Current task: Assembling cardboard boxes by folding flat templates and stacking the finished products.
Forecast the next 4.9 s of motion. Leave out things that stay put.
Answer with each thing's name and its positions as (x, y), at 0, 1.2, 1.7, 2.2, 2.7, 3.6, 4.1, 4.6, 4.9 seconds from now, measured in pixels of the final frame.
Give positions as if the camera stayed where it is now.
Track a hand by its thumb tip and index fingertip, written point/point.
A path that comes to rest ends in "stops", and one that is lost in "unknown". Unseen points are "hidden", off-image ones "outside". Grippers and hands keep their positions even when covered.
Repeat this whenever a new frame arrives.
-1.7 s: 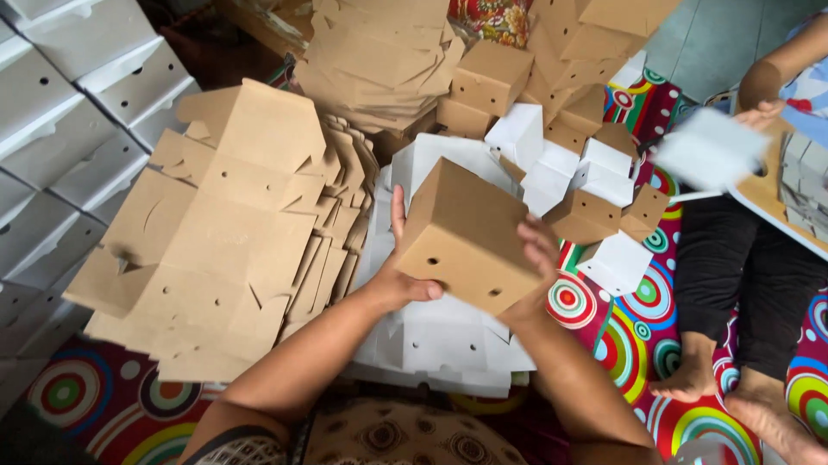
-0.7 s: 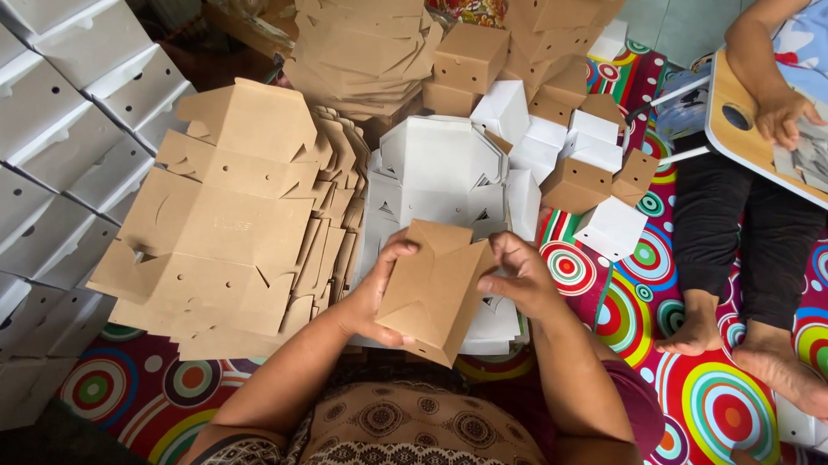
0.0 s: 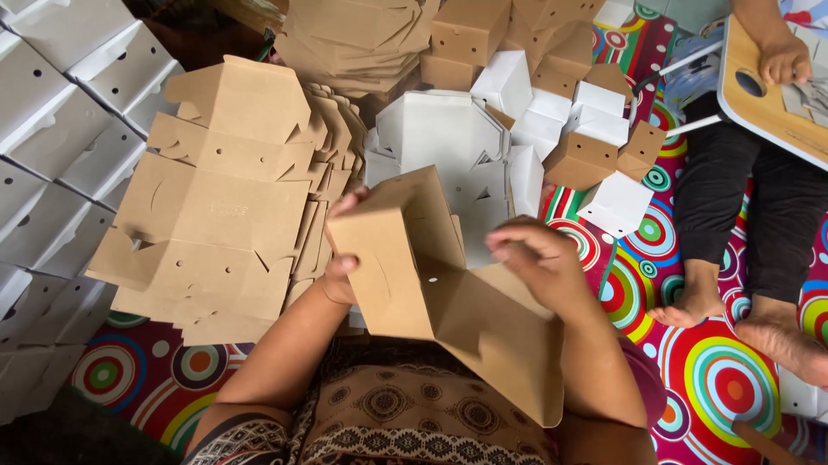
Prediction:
brown cardboard box: (433, 274) (481, 182) (464, 171) (471, 159) (504, 158) (449, 160) (267, 153) (231, 212) (244, 214)
left hand: (354, 261)/(360, 199) (428, 244)/(425, 238) (422, 250)/(419, 248) (415, 265)/(390, 195) (421, 199)/(433, 195) (341, 152)/(341, 155) unknown
right hand: (492, 256)/(488, 239) (482, 226)/(467, 238) (460, 222)/(461, 226) (516, 192)/(515, 196) (563, 205)/(598, 166) (527, 200)/(531, 205) (270, 258)/(254, 246) (259, 245)/(238, 242) (452, 84)/(453, 68)

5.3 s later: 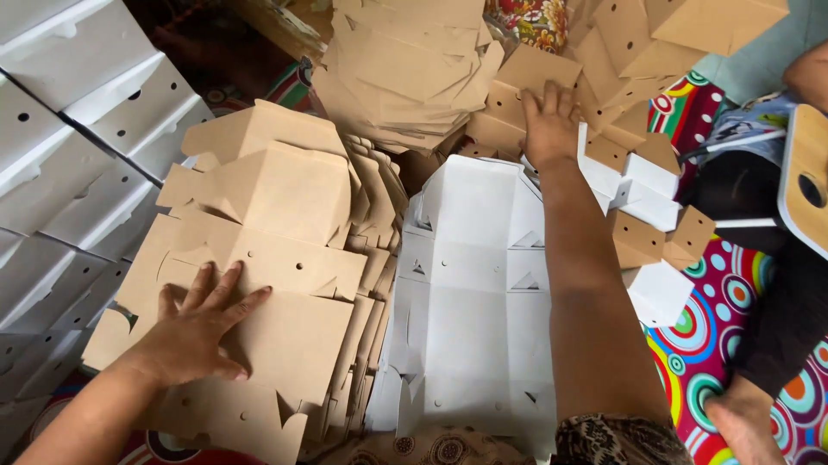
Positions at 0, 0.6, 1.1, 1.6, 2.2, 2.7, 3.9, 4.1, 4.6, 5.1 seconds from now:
brown cardboard box: (252, 297) (289, 305) (242, 369) (242, 369) (242, 369) (242, 369) (242, 369) (242, 369) (242, 369) hidden
brown cardboard box: (533, 85) (541, 80) (357, 357) outside (419, 423) (405, 411) (306, 386) (314, 361) (301, 434) (285, 393)
left hand: (244, 378)/(264, 287) (221, 275)/(178, 247) (371, 398)/(259, 239) (392, 452)/(323, 315) (314, 364)/(367, 335) (343, 395)/(375, 348) (365, 369)/(352, 341) (371, 349)/(361, 338) (245, 250)/(228, 258) (173, 222)/(157, 201)
right hand: (527, 140)/(528, 93) (535, 126)/(564, 68) (392, 392)/(441, 298) (473, 408)/(465, 416) (467, 403)/(471, 404) (429, 406)/(449, 389) (387, 348)/(396, 343) (395, 339)/(403, 334) (536, 386)/(555, 396) outside

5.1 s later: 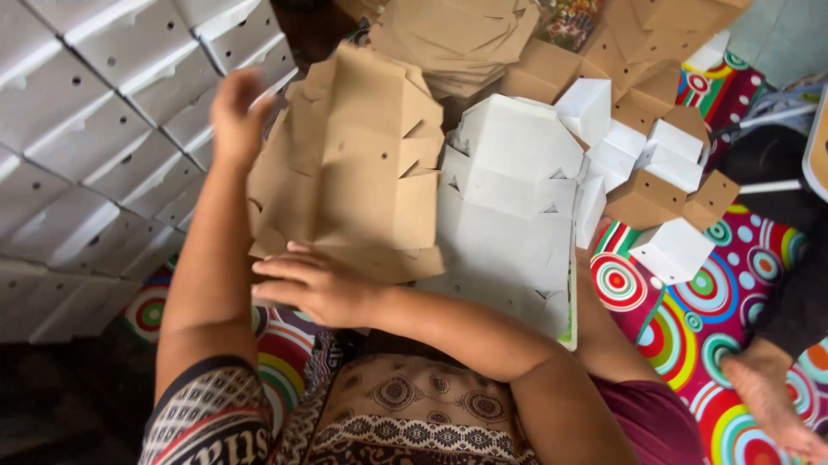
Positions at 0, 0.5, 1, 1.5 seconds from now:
brown cardboard box: (352, 168) (338, 178) (325, 179) (319, 173)
left hand: (265, 101)/(257, 78) (271, 183)/(272, 153) (360, 258)/(354, 206) (349, 265)/(342, 208)
right hand: (281, 301)/(260, 297) (349, 346)/(324, 308) (585, 203)/(621, 212) (575, 201)/(610, 211)

